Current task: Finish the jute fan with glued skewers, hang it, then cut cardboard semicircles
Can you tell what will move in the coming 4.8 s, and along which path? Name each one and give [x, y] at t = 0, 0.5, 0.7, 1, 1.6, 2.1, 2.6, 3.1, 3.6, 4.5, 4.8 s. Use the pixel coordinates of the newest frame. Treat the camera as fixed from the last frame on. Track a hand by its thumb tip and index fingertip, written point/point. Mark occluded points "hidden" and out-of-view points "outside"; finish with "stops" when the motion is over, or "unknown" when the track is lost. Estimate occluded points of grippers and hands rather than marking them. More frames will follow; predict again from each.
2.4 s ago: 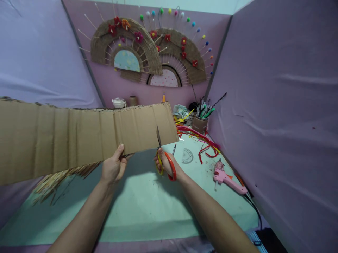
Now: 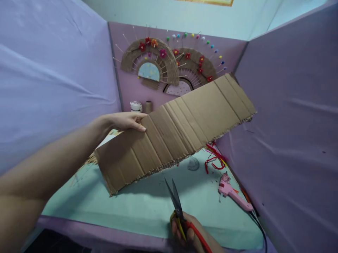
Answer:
red and yellow scissors: [180, 214] [163, 228] [157, 234] [151, 246] [146, 224] [139, 216] [133, 224] [117, 218] [100, 211] [105, 212] [111, 208]
long cardboard strip: [177, 132] [184, 145] [151, 162] [153, 167] [157, 174] [148, 175] [149, 169] [147, 162] stops
left hand: [141, 124]/[143, 115] [152, 127]/[154, 120] [141, 144]/[148, 136] unknown
right hand: [189, 229]/[174, 232] [157, 249]/[158, 250] outside outside [152, 225]/[139, 251] [149, 208]/[131, 244] [128, 237]/[120, 247] unknown

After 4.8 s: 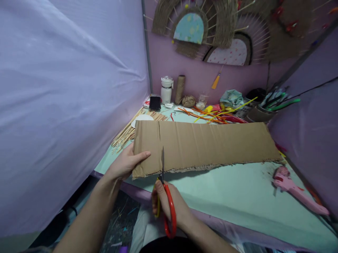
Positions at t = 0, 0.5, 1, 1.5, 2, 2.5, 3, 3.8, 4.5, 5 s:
red and yellow scissors: [162, 181] [165, 180] [166, 179] [168, 179] [169, 177] [172, 177] [179, 175] [233, 131] [217, 135] [196, 142]
long cardboard strip: [202, 145] [203, 144] [203, 144] [205, 145] [206, 145] [223, 150] stops
small cardboard piece: hidden hidden hidden hidden hidden [154, 154] [146, 135] [196, 125] [179, 111] [172, 109]
left hand: [152, 152]/[150, 142] [155, 151]/[151, 141] [155, 153]/[151, 143] [157, 155]/[153, 146] [157, 157]/[154, 146] [158, 158]/[156, 149] [151, 139]/[149, 134] [189, 124]/[189, 123] [178, 118]/[174, 116] [174, 116]/[169, 113]
right hand: [155, 178]/[152, 195] [161, 177]/[156, 199] [163, 173]/[156, 195] [161, 173]/[159, 197] [162, 172]/[159, 194] [164, 171]/[167, 194] [180, 175]/[173, 195] [214, 130]/[220, 135] [207, 134]/[203, 139] [191, 149]/[192, 151]

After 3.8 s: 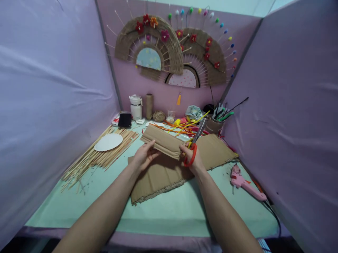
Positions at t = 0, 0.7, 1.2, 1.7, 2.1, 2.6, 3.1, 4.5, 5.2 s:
red and yellow scissors: [193, 143] [182, 148] [163, 160] [164, 158] [166, 160] [164, 162] [165, 161] [168, 163] [169, 161]
small cardboard piece: [163, 141] [145, 130] [136, 129] [148, 135] [150, 136] [149, 138] [151, 139] [154, 142] [158, 144]
left hand: [156, 141]/[157, 141] [145, 137]/[141, 135] [139, 136]/[134, 133] [150, 142]/[147, 140] [152, 143]/[149, 143] [148, 140]/[144, 140] [151, 140]/[146, 139] [152, 142]/[149, 141] [157, 142]/[154, 140]
right hand: [179, 145]/[185, 148] [173, 149]/[172, 154] [157, 168]/[161, 168] [159, 166]/[160, 168] [160, 163]/[164, 172] [159, 166]/[164, 176] [160, 165]/[163, 173] [161, 165]/[168, 177] [167, 165]/[164, 171]

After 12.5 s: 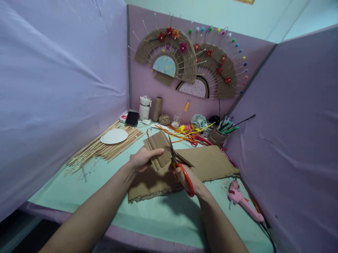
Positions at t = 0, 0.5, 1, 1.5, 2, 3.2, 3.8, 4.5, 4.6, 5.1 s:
red and yellow scissors: [175, 162] [175, 162] [174, 162] [174, 163] [173, 162] [177, 158] [178, 134] [178, 138] stops
small cardboard piece: [158, 150] [158, 150] [157, 149] [159, 152] [158, 151] [160, 149] [165, 125] [164, 127] [164, 127] [165, 130]
left hand: [165, 150]/[165, 145] [164, 150]/[164, 145] [162, 150]/[163, 146] [164, 154]/[165, 148] [163, 153]/[164, 149] [169, 145]/[168, 140] [172, 121]/[171, 120] [171, 123]/[169, 124] [171, 121]/[169, 123] [172, 124]/[171, 125]
right hand: [176, 167]/[171, 173] [172, 165]/[175, 176] [172, 165]/[174, 175] [173, 173]/[174, 177] [174, 171]/[172, 178] [179, 167]/[175, 171] [178, 134]/[178, 147] [175, 141]/[180, 148] [175, 142]/[179, 149] [176, 142]/[173, 147]

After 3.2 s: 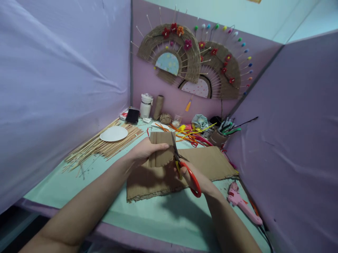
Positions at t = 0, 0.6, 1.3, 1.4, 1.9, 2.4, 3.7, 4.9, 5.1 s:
red and yellow scissors: [177, 159] [180, 134] [179, 138] stops
small cardboard piece: [161, 148] [166, 125] [165, 126] [165, 126] [166, 129] [167, 130] stops
left hand: [171, 145]/[169, 139] [174, 121]/[173, 119] [173, 122]/[170, 123] [173, 120]/[170, 122] [174, 123]/[172, 125] [175, 126]/[174, 126] [177, 127]/[176, 130] stops
right hand: [180, 168]/[175, 171] [179, 134]/[179, 147] [176, 141]/[181, 148] [176, 142]/[180, 149] [177, 142]/[174, 147] [178, 143]/[174, 147] [180, 141]/[177, 147] [181, 145]/[180, 148] [181, 145]/[180, 149]

